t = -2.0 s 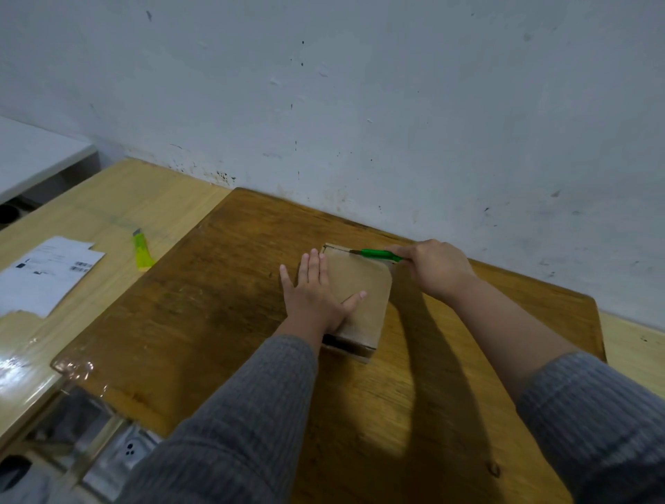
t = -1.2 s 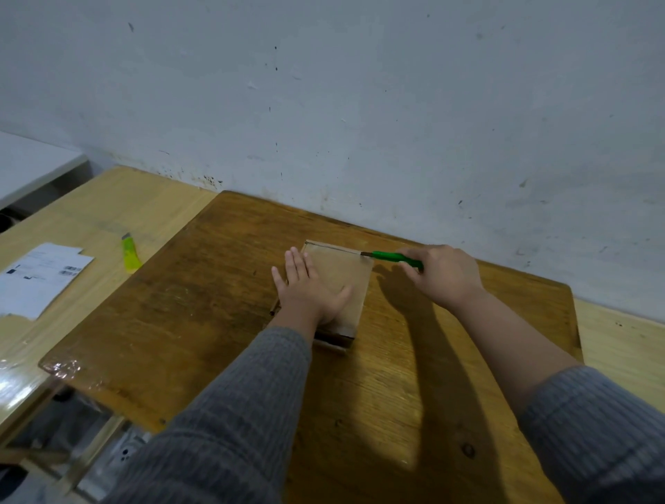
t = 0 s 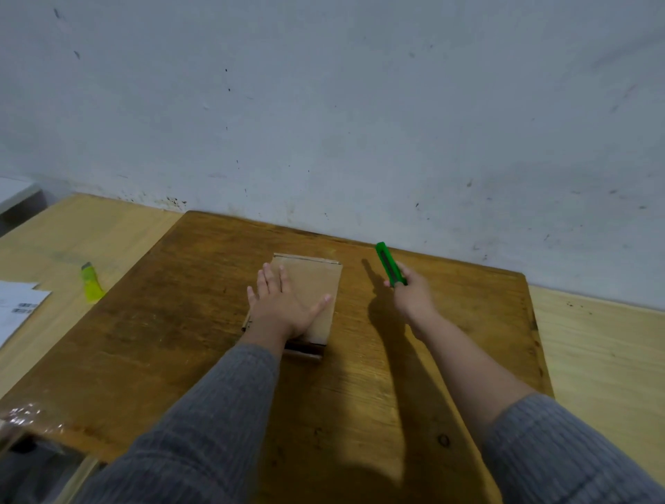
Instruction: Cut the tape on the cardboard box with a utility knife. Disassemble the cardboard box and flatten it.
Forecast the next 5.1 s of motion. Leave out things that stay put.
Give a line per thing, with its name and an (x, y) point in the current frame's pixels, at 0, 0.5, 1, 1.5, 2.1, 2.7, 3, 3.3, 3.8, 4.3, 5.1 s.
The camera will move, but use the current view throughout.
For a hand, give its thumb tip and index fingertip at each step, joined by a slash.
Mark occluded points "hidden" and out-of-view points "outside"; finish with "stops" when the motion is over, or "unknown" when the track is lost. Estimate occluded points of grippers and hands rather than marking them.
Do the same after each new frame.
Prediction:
brown cardboard box: (297, 303) (294, 301) (289, 301) (293, 298) (287, 282) (282, 283) (283, 282) (282, 284) (281, 287) stops
green utility knife: (392, 267) (372, 314) (355, 317) stops
left hand: (329, 296)/(280, 263) (311, 307)/(283, 261) (273, 291)/(273, 262) (287, 271)/(293, 243) (256, 282)/(249, 254) (270, 297)/(260, 250) (266, 300)/(250, 250) (259, 304)/(248, 252) (259, 307)/(249, 255) (257, 314)/(247, 260) (252, 303)/(248, 261)
right hand: (399, 282)/(400, 255) (379, 325)/(387, 309) (299, 310)/(340, 290) (305, 315)/(355, 310) (311, 275)/(341, 257) (289, 303)/(300, 280) (290, 304)/(299, 281) (286, 306)/(295, 281) (296, 294)/(295, 286) (294, 313)/(292, 296) (292, 323)/(285, 299)

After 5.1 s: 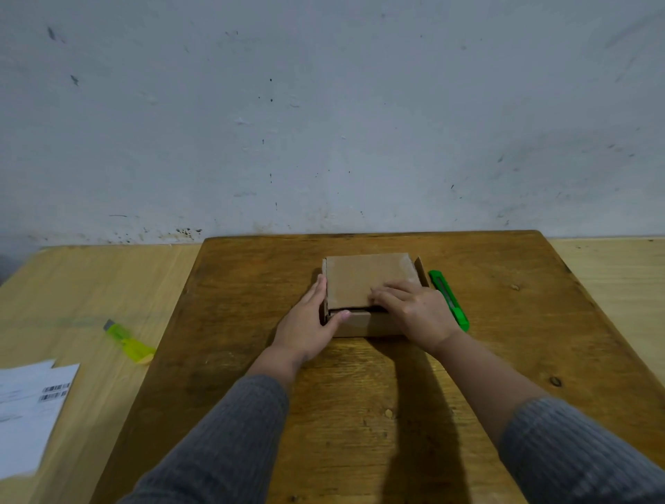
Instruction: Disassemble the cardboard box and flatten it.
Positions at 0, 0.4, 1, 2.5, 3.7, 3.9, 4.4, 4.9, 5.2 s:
brown cardboard box: (371, 292) (369, 294) (376, 281) (337, 292) (348, 294) (359, 300) (362, 304) (384, 299) (379, 300)
left hand: (348, 310)/(322, 270) (343, 311)/(325, 274) (352, 294)/(354, 269) (368, 307)/(340, 272) (374, 306)/(329, 266) (377, 310)/(330, 268) (378, 312)/(334, 270) (370, 273)/(368, 231) (361, 269)/(335, 229)
right hand: (389, 319)/(378, 298) (371, 315)/(366, 295) (385, 327)/(381, 296) (383, 298)/(386, 273) (414, 317)/(415, 282) (411, 330)/(402, 319) (381, 365)/(382, 318) (407, 366)/(403, 319) (403, 333)/(396, 319)

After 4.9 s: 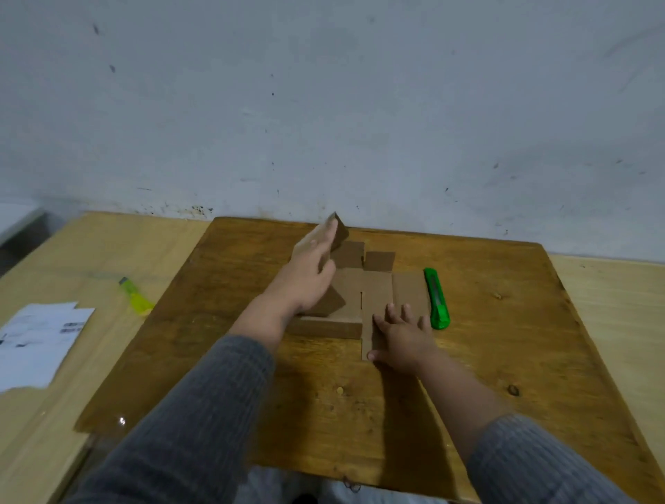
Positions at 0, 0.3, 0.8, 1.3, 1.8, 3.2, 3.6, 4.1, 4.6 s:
brown cardboard box: (351, 286) (345, 285) (310, 284) (305, 283) (301, 282) (303, 315) (296, 317) (304, 304) (304, 296)
left hand: (334, 257)/(337, 218) (323, 252)/(307, 214) (234, 255)/(234, 241) (273, 309)/(284, 285) (279, 303)/(285, 281) (298, 376)/(281, 315) (281, 378)/(279, 321) (292, 330)/(292, 310) (350, 333)/(324, 306)
right hand: (368, 352)/(375, 310) (366, 320)/(366, 308) (332, 324)/(310, 313) (328, 330)/(312, 312) (308, 310)/(315, 310) (315, 390)/(334, 345) (288, 395)/(319, 343) (335, 338)/(343, 323) (368, 301)/(351, 283)

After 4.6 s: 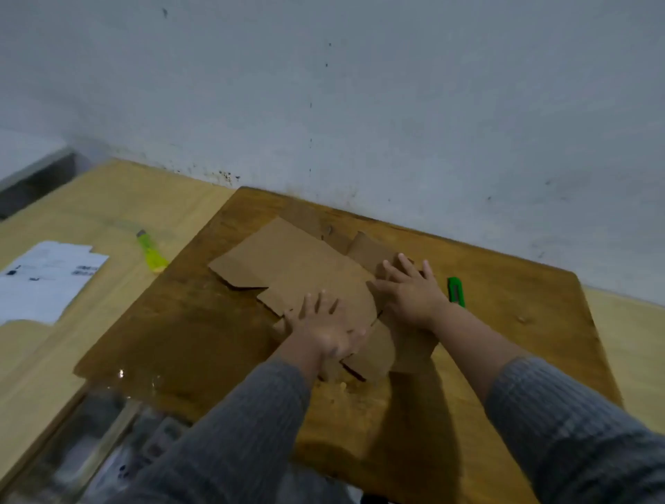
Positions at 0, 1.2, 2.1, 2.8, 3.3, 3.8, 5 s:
brown cardboard box: (322, 283) (333, 292) (329, 275) (313, 264) (311, 265) (321, 273) (311, 275)
left hand: (364, 329)/(340, 296) (353, 353)/(324, 320) (308, 321)/(303, 307) (316, 316)/(301, 276) (314, 303)/(293, 281) (334, 310)/(316, 285) (335, 315)/(321, 288)
right hand: (387, 299)/(371, 278) (412, 337)/(394, 294) (406, 299)/(396, 300) (364, 243)/(362, 247) (349, 283)/(340, 262) (386, 291)/(395, 263) (350, 300)/(337, 258)

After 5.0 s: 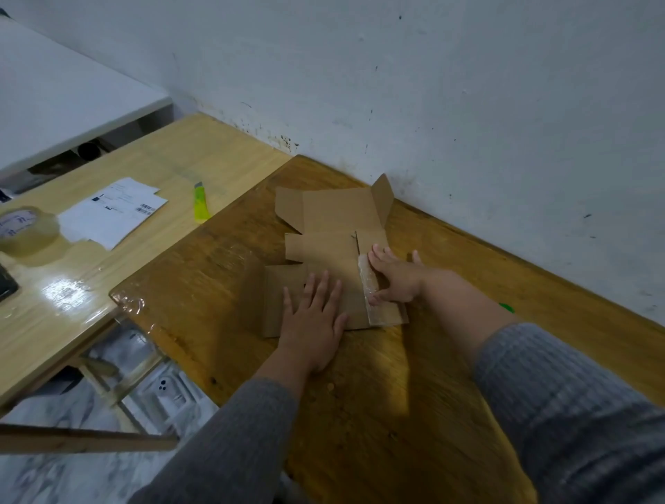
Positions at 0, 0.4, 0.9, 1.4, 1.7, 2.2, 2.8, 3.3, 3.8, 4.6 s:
brown cardboard box: (332, 260) (334, 269) (328, 271) (333, 270) (346, 267) (344, 267) (345, 266) (341, 264) (344, 262) (355, 254)
left hand: (345, 309)/(339, 276) (294, 303)/(288, 266) (248, 313)/(213, 271) (263, 293)/(251, 267) (329, 310)/(316, 272) (355, 331)/(338, 290) (322, 288)/(279, 257) (330, 280)/(313, 246) (331, 279)/(323, 245) (349, 282)/(329, 240)
right hand: (368, 298)/(370, 248) (358, 313)/(368, 265) (356, 314)/(367, 266) (357, 314)/(366, 266) (356, 314)/(367, 265) (365, 307)/(369, 267) (355, 306)/(358, 266) (353, 304)/(359, 266) (359, 268)/(363, 259) (428, 231)/(448, 198)

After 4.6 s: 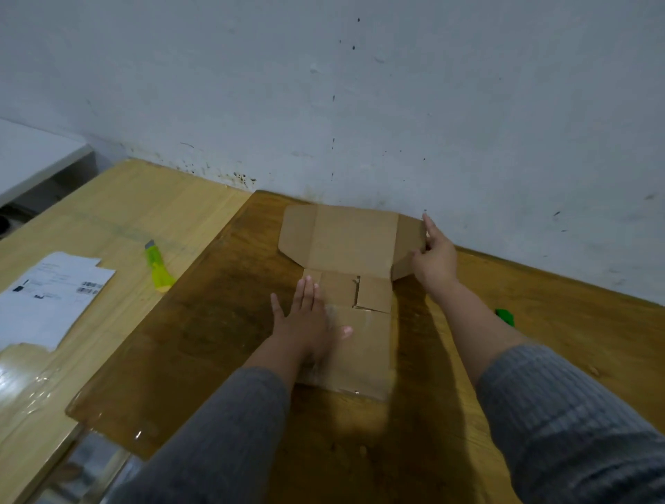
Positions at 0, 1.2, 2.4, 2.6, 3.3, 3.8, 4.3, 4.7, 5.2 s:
brown cardboard box: (348, 291) (347, 302) (348, 297) (347, 301) (321, 328) (309, 324) (308, 310) (296, 301) (307, 295)
left hand: (350, 324)/(316, 280) (367, 327)/(343, 285) (363, 306)/(332, 270) (365, 308)/(330, 271) (339, 372)/(311, 335) (310, 341)/(267, 311) (290, 324)/(247, 296) (292, 310)/(252, 281) (288, 309)/(260, 270)
right hand: (416, 253)/(428, 216) (410, 251)/(393, 232) (407, 270)/(391, 246) (402, 274)/(389, 253) (380, 302)/(365, 295) (335, 329)/(333, 283) (320, 354)/(320, 299) (316, 328)/(298, 294) (313, 255)/(317, 222)

